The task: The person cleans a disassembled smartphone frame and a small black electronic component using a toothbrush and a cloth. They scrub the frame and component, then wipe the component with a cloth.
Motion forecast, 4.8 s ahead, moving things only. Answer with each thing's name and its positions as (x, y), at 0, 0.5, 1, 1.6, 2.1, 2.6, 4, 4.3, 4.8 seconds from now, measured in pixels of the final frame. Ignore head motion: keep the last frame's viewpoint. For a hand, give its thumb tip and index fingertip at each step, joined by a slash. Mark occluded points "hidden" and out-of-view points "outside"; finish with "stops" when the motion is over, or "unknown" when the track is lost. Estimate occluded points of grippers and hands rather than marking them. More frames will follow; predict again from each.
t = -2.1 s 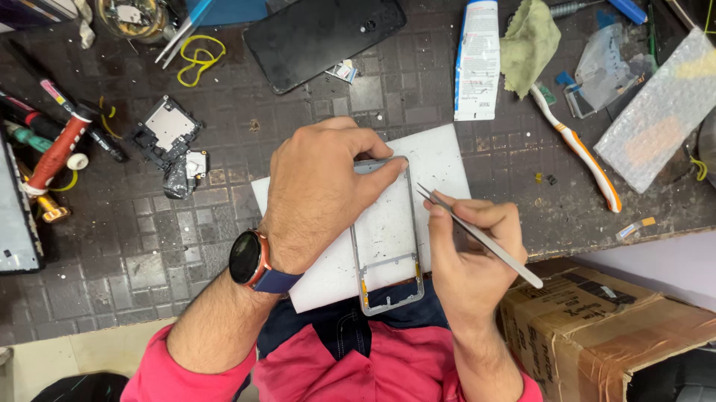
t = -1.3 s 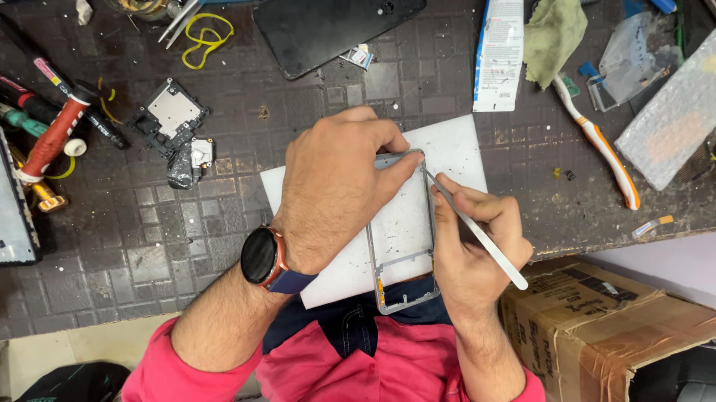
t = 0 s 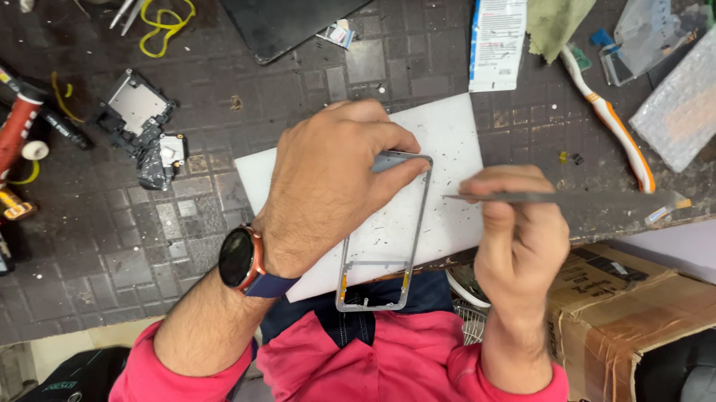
long metal tweezers: (559, 199) (519, 191) (503, 206) (508, 212) (527, 205) (508, 229) (460, 241) (466, 237) (473, 236)
right hand: (486, 199)/(484, 187) (460, 181)/(462, 181) (445, 186)/(449, 183) (446, 185)/(454, 182) (460, 182)/(465, 180) (449, 183)/(461, 184) (431, 185)/(434, 182) (428, 186)/(436, 176) (431, 183)/(438, 175)

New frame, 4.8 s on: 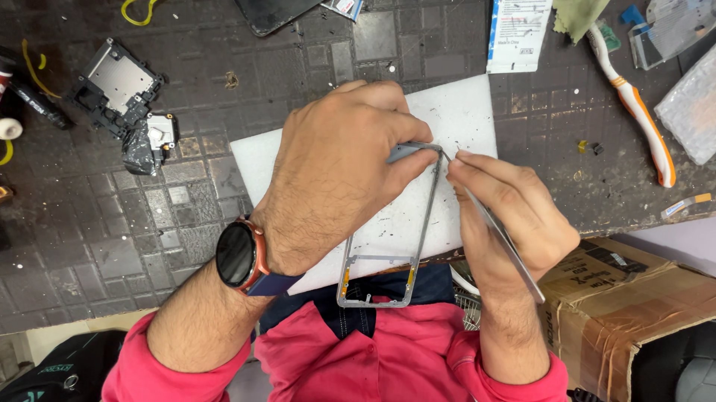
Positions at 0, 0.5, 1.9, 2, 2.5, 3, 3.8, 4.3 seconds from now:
long metal tweezers: (493, 228) (517, 210) (494, 227) (489, 228) (507, 200) (516, 216) (523, 211) (502, 246)
right hand: (447, 169)/(457, 161) (443, 161)/(456, 148) (439, 164)/(465, 180) (437, 164)/(462, 180) (446, 169)/(475, 176) (448, 164)/(485, 180) (457, 159)/(479, 171) (447, 189)/(478, 206)

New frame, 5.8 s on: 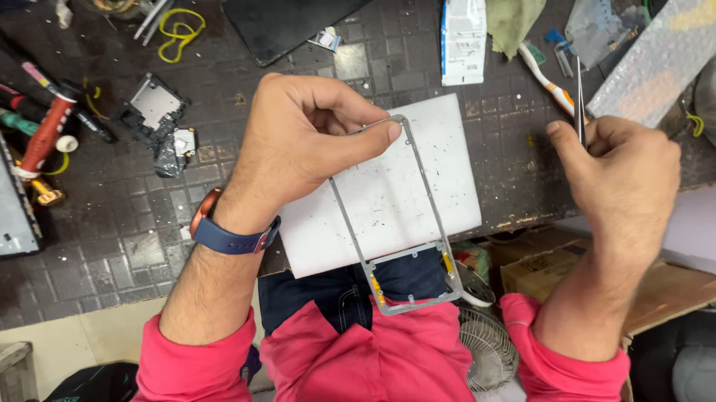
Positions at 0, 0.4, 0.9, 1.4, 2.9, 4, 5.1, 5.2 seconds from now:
grey smartphone frame: (392, 212) (390, 184) (416, 200) (416, 232) (410, 164) (418, 201) (323, 35) (308, 14)
long metal tweezers: (581, 117) (504, 111) stops
orange and white toothbrush: (559, 95) (563, 100) (630, 156) (492, 251) (450, 271) (507, 244) (434, 21) outside
left hand: (394, 131)/(385, 123) (389, 125)/(386, 117) (405, 133)/(406, 128) (421, 158)/(422, 147) (317, 225)/(359, 183) (346, 235)/(379, 207) (211, 194)/(198, 175) (189, 186)/(154, 173)
right hand: (559, 128)/(583, 148) (568, 128)/(589, 112) (628, 172)/(606, 163) (485, 277)/(467, 269) (429, 269)/(445, 243) (503, 238)/(521, 208) outside/(407, 28) outside/(382, 1)

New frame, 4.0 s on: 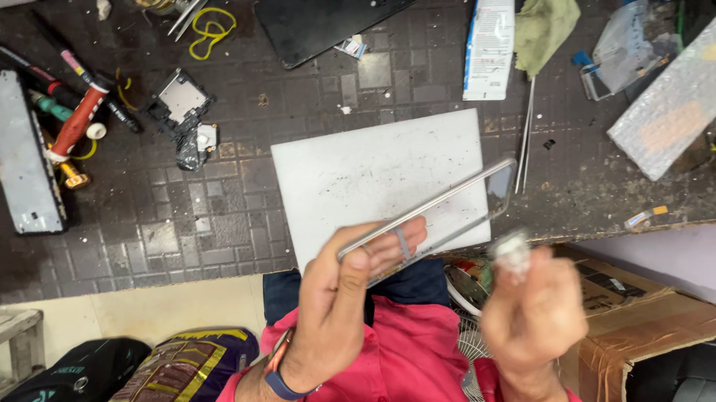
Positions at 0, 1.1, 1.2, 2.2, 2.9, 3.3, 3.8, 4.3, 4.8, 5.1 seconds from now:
grey smartphone frame: (431, 221) (351, 50) (338, 28) (333, 13) (309, 12) (302, 18) (314, 23) (318, 21) (344, 27) (370, 30)
orange and white toothbrush: (515, 274) (467, 48) (444, 20) (434, 3) (384, 20) (390, 24) (410, 18) (418, 13) (429, 12) (424, 13)
small black speaker module: (197, 145) (197, 145) (197, 145) (193, 137) (277, 51) (340, 21) (369, 14) hidden hidden hidden
black board cover with metal plate: (179, 99) (179, 99) (179, 99) (179, 99) hidden hidden (186, 91) (176, 64) (332, 21) hidden
left hand: (357, 249)/(391, 223) (230, 196)/(219, 175) (209, 185)/(178, 171) (196, 156)/(181, 153) (267, 61)/(250, 54) (266, 83)/(246, 58) (189, 128)/(172, 101) (139, 95)/(146, 73) outside/(287, 7) (352, 15)/(337, 6)
right hand: (510, 263)/(532, 237) (449, 18)/(435, 50) outside/(414, 22) outside/(410, 1) (370, 37)/(364, 34) (360, 33)/(359, 38) (379, 14)/(378, 16) (390, 9)/(396, 27) outside/(400, 19) (393, 8)/(399, 15)

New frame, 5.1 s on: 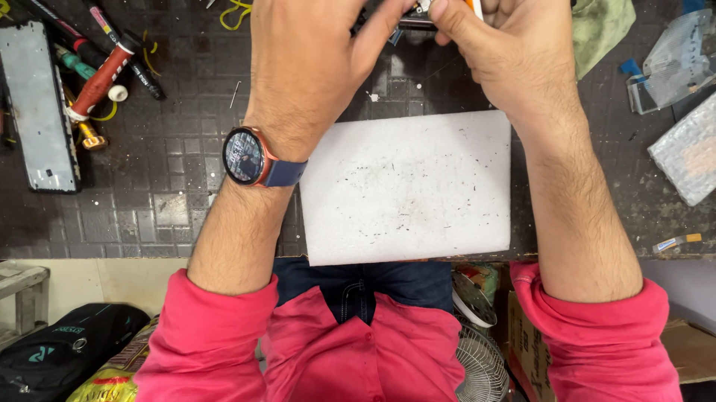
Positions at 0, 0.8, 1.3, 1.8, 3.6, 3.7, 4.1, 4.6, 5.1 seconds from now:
grey smartphone frame: (414, 21) (417, 22) (378, 32) stops
orange and white toothbrush: (474, 8) (504, 14) (516, 22) (529, 32) hidden hidden (497, 190) (491, 224) (511, 235)
small black speaker module: hidden hidden hidden (411, 33) (438, 165) (434, 161) (430, 162) (431, 182) (438, 179)
right hand: outside/(447, 8) outside/(465, 7) outside (482, 7)/(487, 25) unknown

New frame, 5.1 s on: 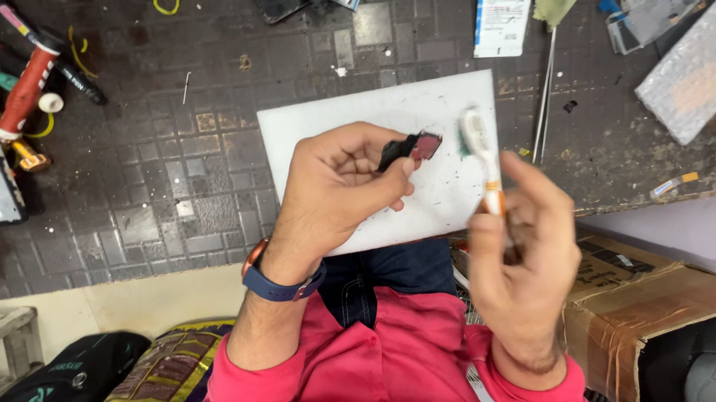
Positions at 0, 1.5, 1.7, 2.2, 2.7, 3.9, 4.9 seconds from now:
orange and white toothbrush: (493, 195) (471, 229) (464, 235) (477, 229) (488, 227) (470, 247) (459, 247)
small black speaker module: (411, 148) (405, 179) (410, 176) (429, 196) (447, 196) (421, 195) (420, 193)
left hand: (411, 172)/(415, 151) (405, 188)/(419, 164) (412, 189)/(423, 167) (441, 199)/(447, 169) (438, 204)/(441, 193) (438, 201)/(428, 194) (437, 199)/(425, 195)
right hand: (485, 203)/(510, 156) (461, 235)/(475, 186) (463, 246)/(481, 195) (478, 252)/(486, 198) (487, 248)/(498, 199) (477, 256)/(490, 214) (466, 264)/(473, 216)

